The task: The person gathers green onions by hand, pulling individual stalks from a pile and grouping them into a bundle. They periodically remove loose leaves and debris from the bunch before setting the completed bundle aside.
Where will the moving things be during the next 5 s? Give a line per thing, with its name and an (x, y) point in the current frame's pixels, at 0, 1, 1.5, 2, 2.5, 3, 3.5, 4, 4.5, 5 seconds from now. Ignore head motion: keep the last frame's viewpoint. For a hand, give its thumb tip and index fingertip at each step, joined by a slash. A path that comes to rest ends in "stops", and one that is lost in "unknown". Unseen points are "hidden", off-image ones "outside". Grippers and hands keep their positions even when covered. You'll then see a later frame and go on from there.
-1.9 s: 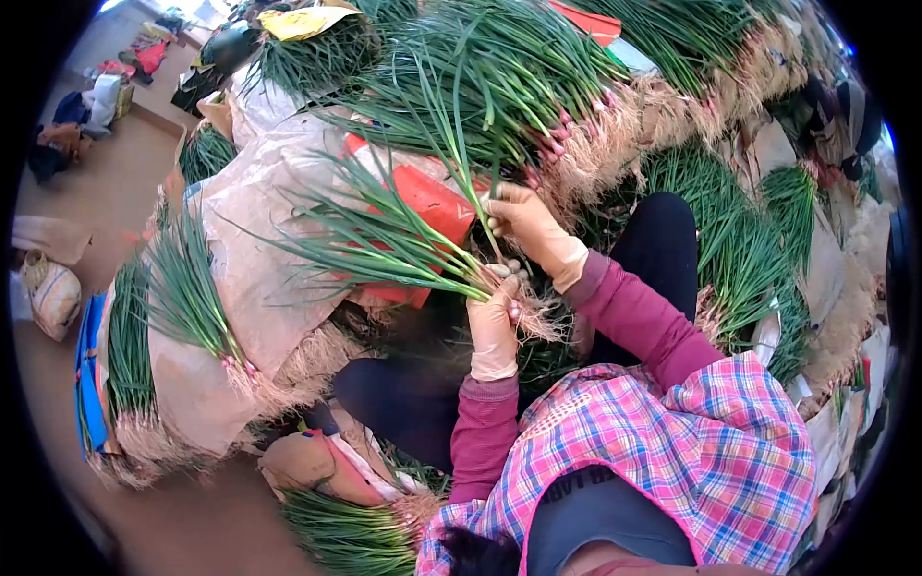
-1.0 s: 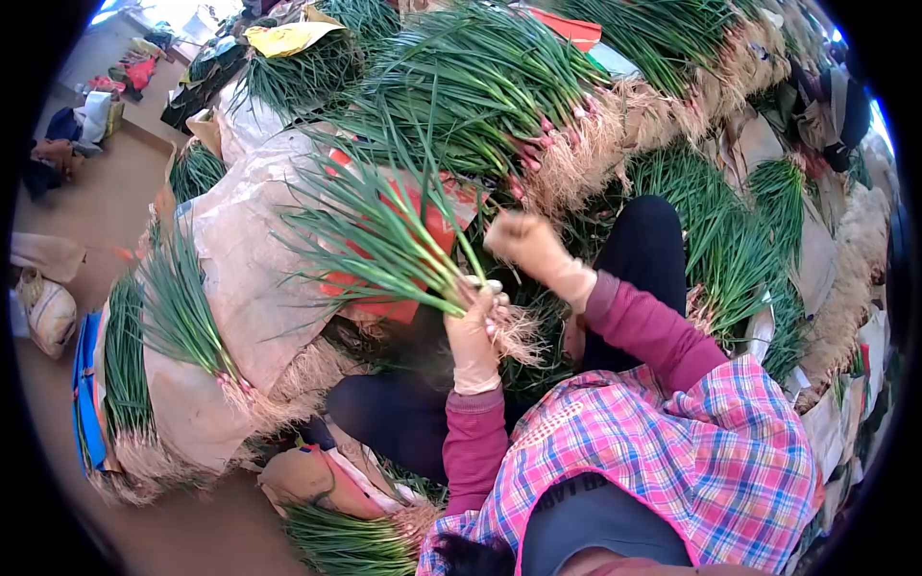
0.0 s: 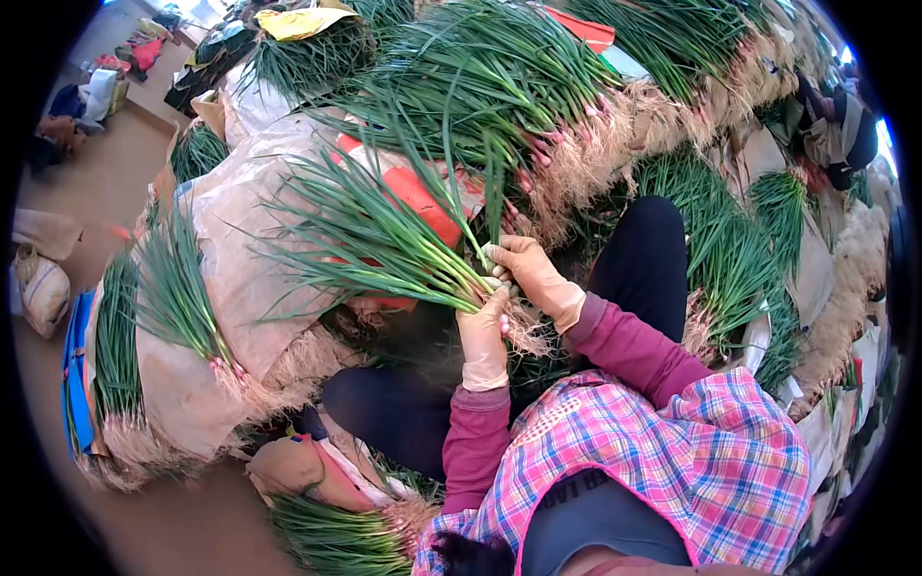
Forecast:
bundle of green onions: (415, 259) (413, 262) (408, 270) (398, 273) (408, 274) (409, 275) (393, 282) (397, 273) (407, 273) (400, 278)
left hand: (504, 287)/(494, 279) (499, 287)/(492, 280) (490, 301)/(480, 292) (487, 281)/(480, 273) (494, 286)/(488, 277) (493, 294)/(490, 287) (462, 292)/(462, 280) (474, 288)/(475, 276) (484, 298)/(485, 292) (475, 302)/(473, 288)
right hand: (492, 237)/(485, 243) (497, 232)/(492, 234) (502, 204)/(499, 217) (492, 259)/(500, 254) (479, 244)/(473, 246) (495, 225)/(493, 227) (520, 194)/(531, 190) (504, 271)/(500, 262) (496, 251)/(491, 247) (520, 289)/(513, 271)

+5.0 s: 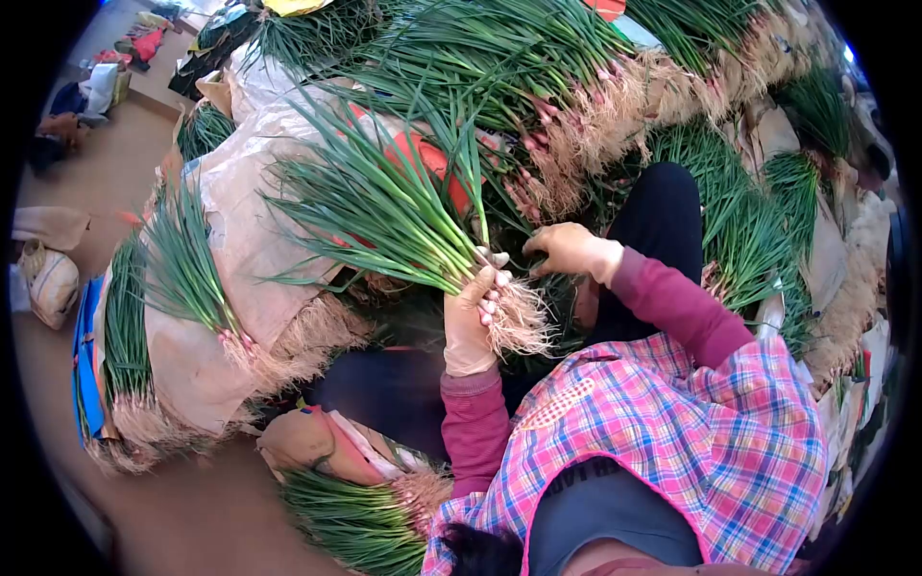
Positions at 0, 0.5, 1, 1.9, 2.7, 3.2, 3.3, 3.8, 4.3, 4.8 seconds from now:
bundle of green onions: (412, 238) (394, 270) (396, 269) (406, 270) (370, 235) (376, 264) (380, 253) (412, 233) stops
single green onion stalk: hidden hidden hidden hidden (199, 335) (204, 298) (204, 298) hidden hidden hidden
left hand: (488, 264)/(487, 250) (463, 303)/(464, 282) (473, 309)/(480, 300) (479, 302)/(487, 293) (477, 299)/(484, 292) (458, 280)/(453, 264) (466, 271)/(460, 258) (504, 265)/(494, 256) stops
right hand: (534, 255)/(527, 236) (464, 223)/(446, 220) (495, 247)/(498, 234) (536, 290)/(536, 264) (203, 358)/(196, 343) (522, 133)/(539, 131) (514, 146)/(529, 145) (483, 213)/(484, 209) (482, 210)/(483, 195) (485, 207)/(472, 221)

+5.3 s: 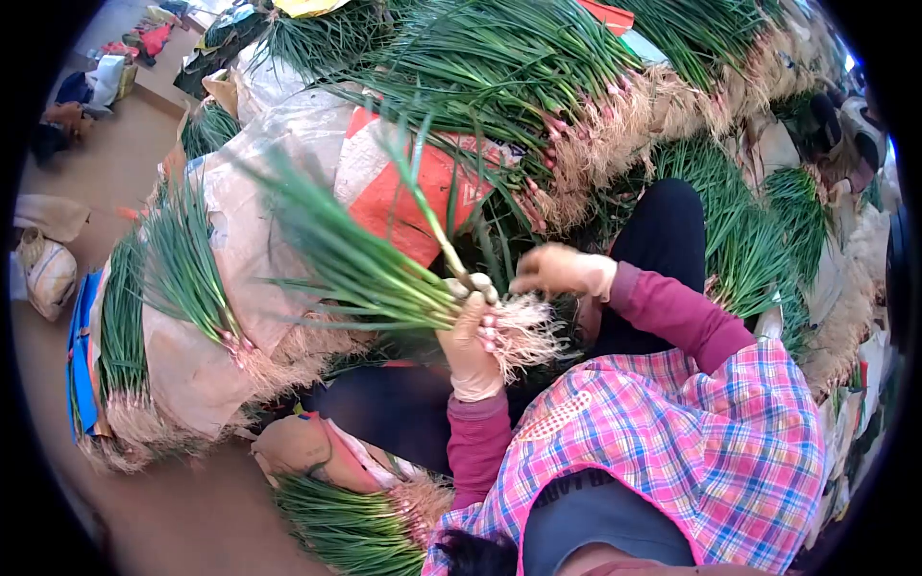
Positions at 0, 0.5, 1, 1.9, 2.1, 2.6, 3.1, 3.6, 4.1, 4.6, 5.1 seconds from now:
bundle of green onions: (392, 285) (406, 259) (406, 257) (406, 294) (388, 286) (395, 260) (396, 276) (387, 282) (378, 280) (402, 270) (403, 277)
single green onion stalk: hidden (470, 202) (456, 198) (291, 214) (214, 272) stops
left hand: (473, 284)/(459, 279) (507, 264)/(505, 262) (504, 284)/(497, 279) (472, 294)/(487, 302) (465, 285)/(473, 280) (483, 271)/(477, 259) (474, 291)/(465, 277) (461, 308)/(451, 291) (459, 300)/(450, 265) (497, 296)/(490, 281) (493, 305)/(487, 290)
right hand: (517, 245)/(529, 235) (502, 225)/(499, 223) (470, 242)/(462, 218) (254, 256)/(251, 245) (360, 188)/(360, 167) (517, 283)/(505, 271) (498, 204)/(501, 210) (493, 249)/(496, 259) (512, 173)/(515, 174) (492, 211)/(488, 211) (509, 211)/(508, 220)

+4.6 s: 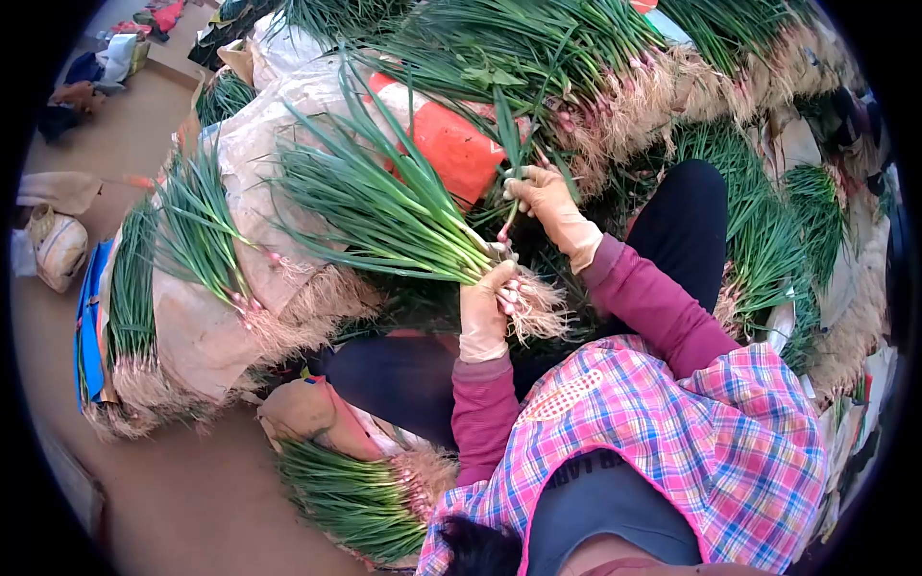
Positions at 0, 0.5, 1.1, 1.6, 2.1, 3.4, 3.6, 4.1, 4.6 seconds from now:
bundle of green onions: (418, 233) (418, 241) (425, 242) (409, 245) (409, 249) (425, 243) (432, 240) (433, 245) (427, 247)
left hand: (513, 263)/(507, 248) (508, 273)/(503, 258) (505, 276)/(500, 260) (454, 313)/(452, 285) (489, 267)/(481, 227) (504, 263)/(500, 242) (508, 275)/(510, 258) (519, 281)/(520, 273) (502, 287)/(496, 255)
right hand: (511, 178)/(506, 179) (528, 180)/(527, 188) (532, 181)/(529, 179) (512, 222)/(517, 233) (543, 143)/(527, 144) (521, 230)/(513, 232) (506, 217)/(494, 217) (486, 204)/(485, 199) (531, 222)/(539, 205)

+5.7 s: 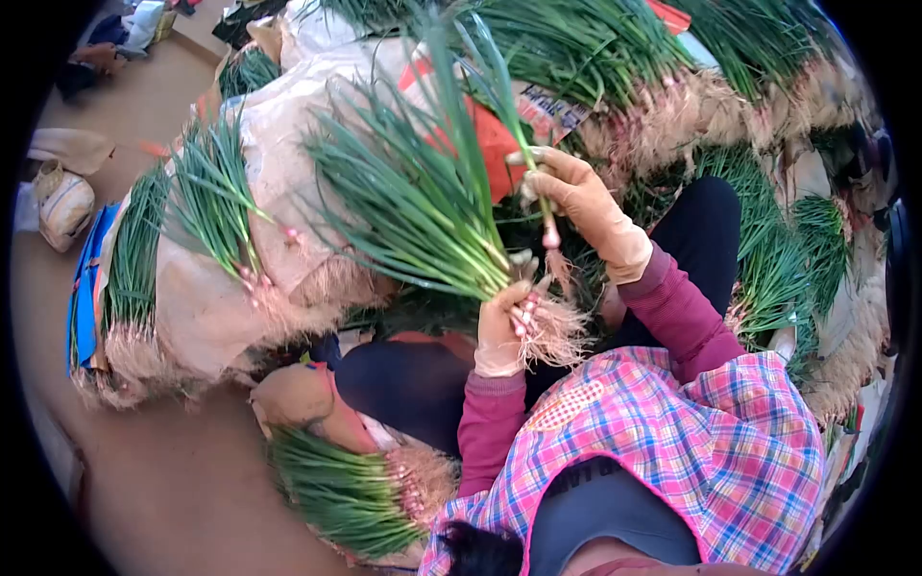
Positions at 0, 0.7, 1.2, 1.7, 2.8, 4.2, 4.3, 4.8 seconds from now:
bundle of green onions: (439, 242) (406, 240) (417, 236) (419, 239) (425, 238) (442, 235) (440, 240) (435, 242)
large heap of green onions: (583, 50) (576, 36) (522, 47) (525, 67) stops
left hand: (518, 287)/(524, 280) (496, 290)/(478, 224) (498, 275)/(478, 220) (502, 275)/(491, 228) (501, 278)/(497, 234) (522, 277)/(523, 245) (519, 276)/(518, 250) (504, 283)/(502, 237)
right hand: (511, 177)/(491, 155) (624, 88)/(645, 59) (547, 138)/(551, 107) (571, 74)/(578, 74) (607, 93)/(604, 88) (516, 220)/(504, 214) (503, 206)/(496, 205) (528, 129)/(540, 124)

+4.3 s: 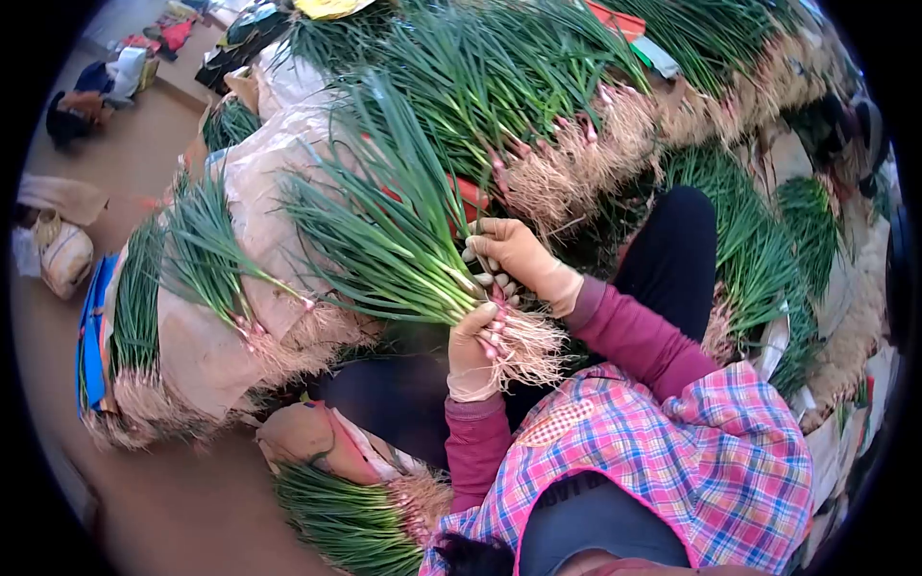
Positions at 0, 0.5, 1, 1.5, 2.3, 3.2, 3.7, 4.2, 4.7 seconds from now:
left hand: (491, 302)/(490, 277) (473, 311)/(472, 267) (498, 294)/(492, 265) (493, 304)/(494, 275) (493, 303)/(498, 274) (472, 312)/(471, 268) (466, 319)/(467, 273) (486, 310)/(493, 284) (467, 312)/(483, 285)
right hand: (473, 237)/(467, 235) (495, 157)/(507, 151) (483, 238)/(482, 237) (516, 198)/(510, 199) (492, 242)/(485, 244) (479, 208)/(490, 212) (492, 162)/(495, 170) (482, 231)/(482, 231) (475, 268)/(465, 270)

